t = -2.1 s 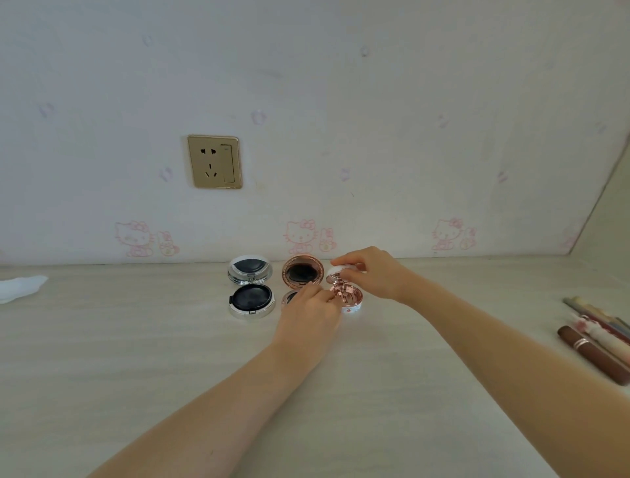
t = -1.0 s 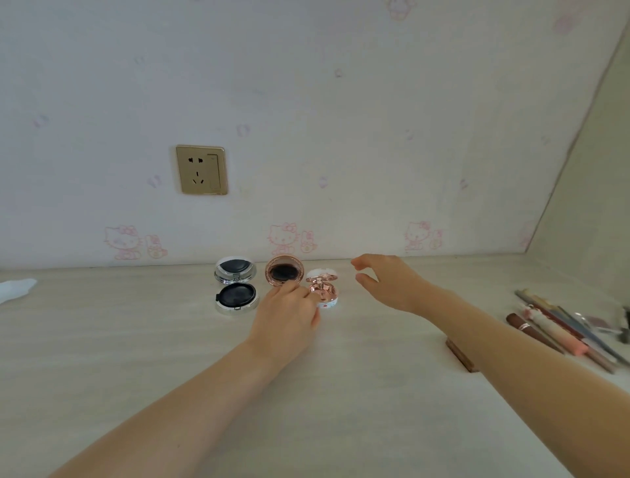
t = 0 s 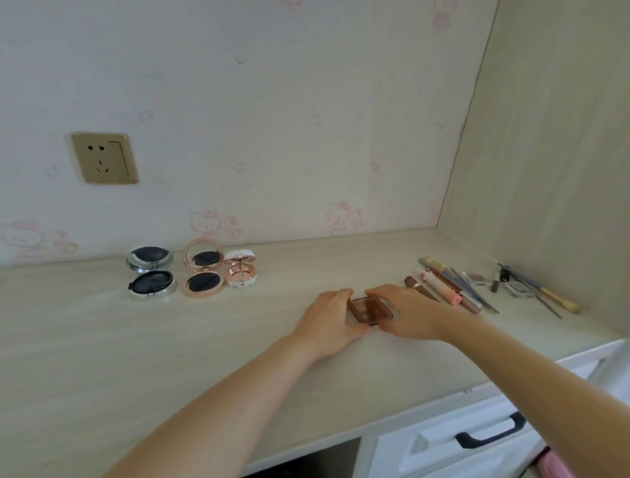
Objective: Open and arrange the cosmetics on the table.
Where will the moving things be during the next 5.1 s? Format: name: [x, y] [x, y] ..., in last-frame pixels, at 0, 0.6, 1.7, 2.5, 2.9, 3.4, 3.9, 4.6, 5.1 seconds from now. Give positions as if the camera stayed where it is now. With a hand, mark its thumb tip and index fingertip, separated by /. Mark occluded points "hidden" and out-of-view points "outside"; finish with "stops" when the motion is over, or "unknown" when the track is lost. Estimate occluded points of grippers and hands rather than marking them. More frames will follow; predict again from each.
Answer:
brown four-pan eyeshadow palette: [370, 310] [337, 290] [143, 305] [136, 314] [147, 317] [165, 331] [162, 338] [139, 326] [128, 315]
left hand: [370, 324]/[351, 286] [330, 298]/[316, 268] [140, 315]/[135, 289] [120, 303]/[155, 308] [126, 310]/[162, 313] [140, 331]/[137, 304] [151, 360]/[150, 332] [132, 342]/[128, 337] [123, 328]/[123, 318]
right hand: [381, 318]/[368, 301] [341, 299]/[332, 277] [149, 320]/[137, 304] [159, 310]/[143, 289] [187, 286]/[171, 290] [192, 296]/[181, 300] [186, 308]/[175, 309] [170, 298]/[159, 294] [159, 290]/[157, 286]

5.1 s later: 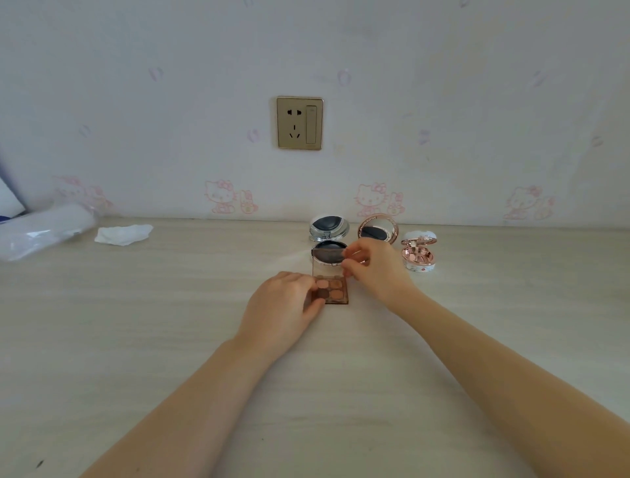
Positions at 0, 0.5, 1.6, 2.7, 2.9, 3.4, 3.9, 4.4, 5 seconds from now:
orange eyeshadow in clear square case: hidden hidden hidden outside outside outside outside outside [455, 316]
left hand: [323, 295]/[320, 285] [326, 298]/[328, 281] outside outside outside outside outside outside [451, 301]/[465, 309]
right hand: [346, 263]/[344, 258] [373, 270]/[368, 258] outside outside outside outside outside outside [449, 337]/[450, 293]

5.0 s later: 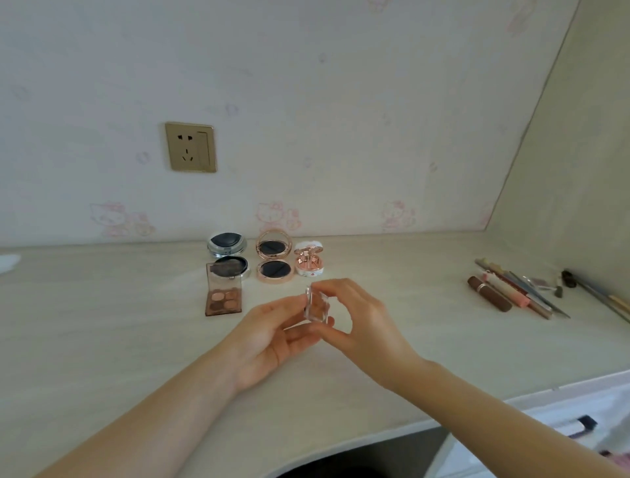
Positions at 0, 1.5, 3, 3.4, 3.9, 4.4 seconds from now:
left hand: [310, 294]/[327, 301] [312, 300]/[316, 295] [315, 325]/[313, 287] [301, 295]/[316, 298] [302, 305]/[315, 300] [297, 298]/[313, 301]
right hand: [312, 324]/[311, 288] [308, 321]/[303, 288] [316, 296]/[303, 310] [307, 319]/[309, 288] [310, 318]/[302, 287] [323, 282]/[313, 278]

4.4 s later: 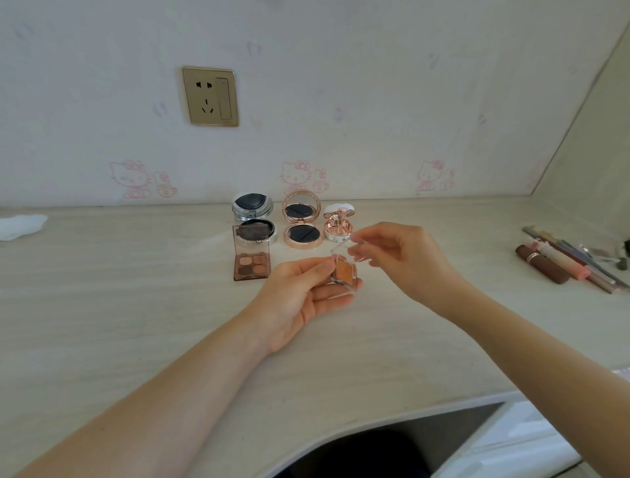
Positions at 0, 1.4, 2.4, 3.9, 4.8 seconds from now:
orange eyeshadow in clear square case: [344, 271] [313, 271] [304, 262] hidden hidden
mauve eyeshadow in clear square case: [600, 253] [600, 253] [600, 253] [600, 253] [599, 232]
left hand: [334, 262]/[350, 266] [305, 267]/[302, 273] [288, 281]/[292, 272] [599, 249]/[579, 241] [591, 246]/[590, 216]
right hand: [362, 245]/[351, 241] [328, 248]/[321, 243] [335, 244]/[325, 238] [616, 261]/[618, 240] [602, 241]/[604, 218]

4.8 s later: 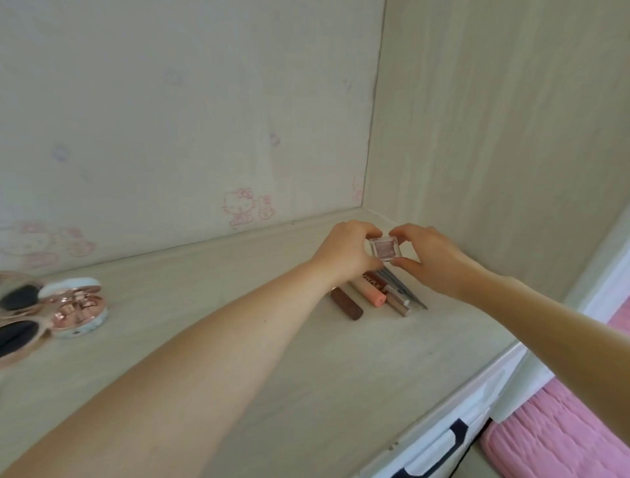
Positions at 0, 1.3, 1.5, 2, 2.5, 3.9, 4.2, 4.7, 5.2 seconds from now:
mauve eyeshadow in clear square case: [385, 248] outside outside outside outside outside outside [21, 434] [55, 391]
left hand: [380, 265]/[378, 232] outside outside outside outside outside outside outside [14, 409]/[28, 403]
right hand: [391, 257]/[390, 231] outside outside outside outside outside outside [43, 376]/[18, 379] [70, 344]/[48, 341]

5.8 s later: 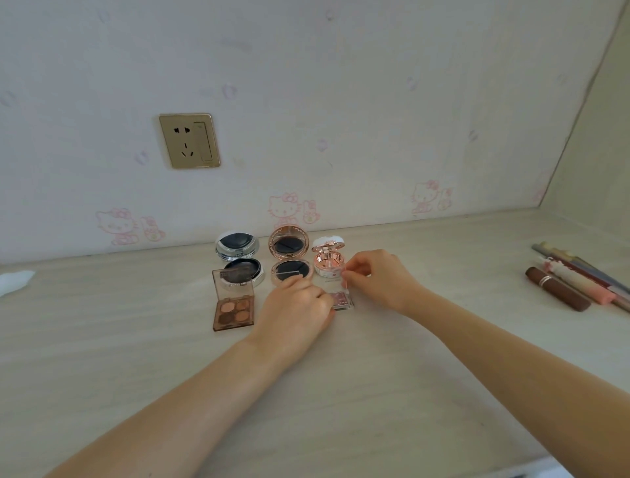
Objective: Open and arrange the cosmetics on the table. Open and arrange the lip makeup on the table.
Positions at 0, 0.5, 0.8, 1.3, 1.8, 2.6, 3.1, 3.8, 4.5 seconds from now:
brown lipstick tube: [557, 289] [557, 289] [557, 289] [557, 289] [566, 292] [559, 301] [527, 283] [341, 310] [329, 329]
left hand: [327, 315]/[321, 318] [332, 325]/[326, 321] [396, 311]/[390, 302] [505, 307]/[491, 305] [544, 276]/[551, 270] [544, 299]/[541, 288] [524, 294]/[518, 283] [338, 327]/[334, 315] [310, 337]/[324, 343]
right hand: [344, 273]/[342, 276] [378, 291]/[371, 280] [442, 312]/[430, 297] [575, 321]/[558, 304] [606, 289]/[595, 291] [579, 304]/[571, 304] [563, 280]/[551, 293] [347, 302]/[351, 305] [335, 327]/[330, 324]

